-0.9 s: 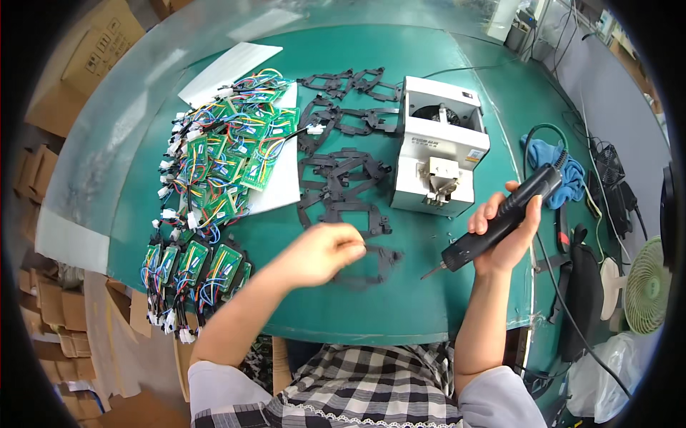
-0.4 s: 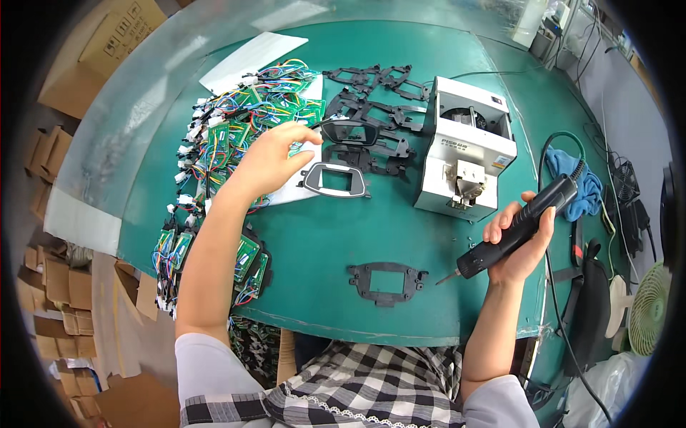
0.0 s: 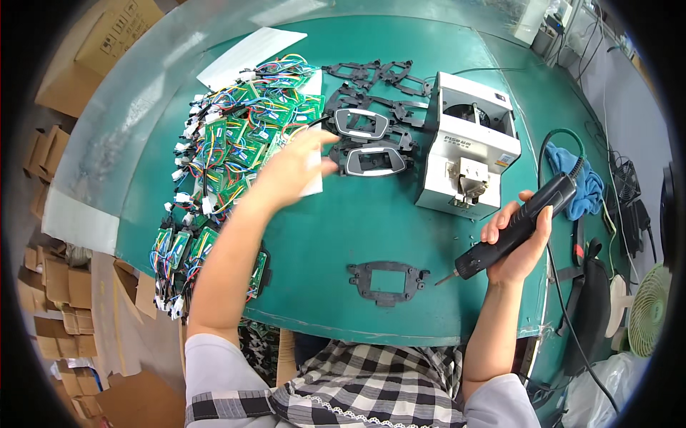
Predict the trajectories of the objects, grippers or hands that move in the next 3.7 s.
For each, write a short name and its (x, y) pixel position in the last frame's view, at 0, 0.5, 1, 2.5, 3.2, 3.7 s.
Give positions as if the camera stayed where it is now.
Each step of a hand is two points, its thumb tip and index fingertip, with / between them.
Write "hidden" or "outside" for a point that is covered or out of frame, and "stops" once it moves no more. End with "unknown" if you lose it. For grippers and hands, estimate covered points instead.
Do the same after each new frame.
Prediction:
black electric screwdriver: (513, 228) (511, 228) (513, 228) (542, 157) (513, 220) (505, 223)
green circuit board with wires: (279, 148) (305, 164) (397, 270) (391, 253) (402, 276) (401, 277)
left hand: (328, 164)/(332, 143) (302, 179)/(290, 164) (389, 295)/(380, 259) (374, 274)/(370, 249) (384, 293)/(387, 268) (385, 295)/(390, 269)
right hand: (552, 208)/(522, 193) (550, 206)/(521, 192) (554, 209)/(524, 192) (542, 131)/(541, 116) (505, 219)/(504, 179) (492, 233)/(495, 186)

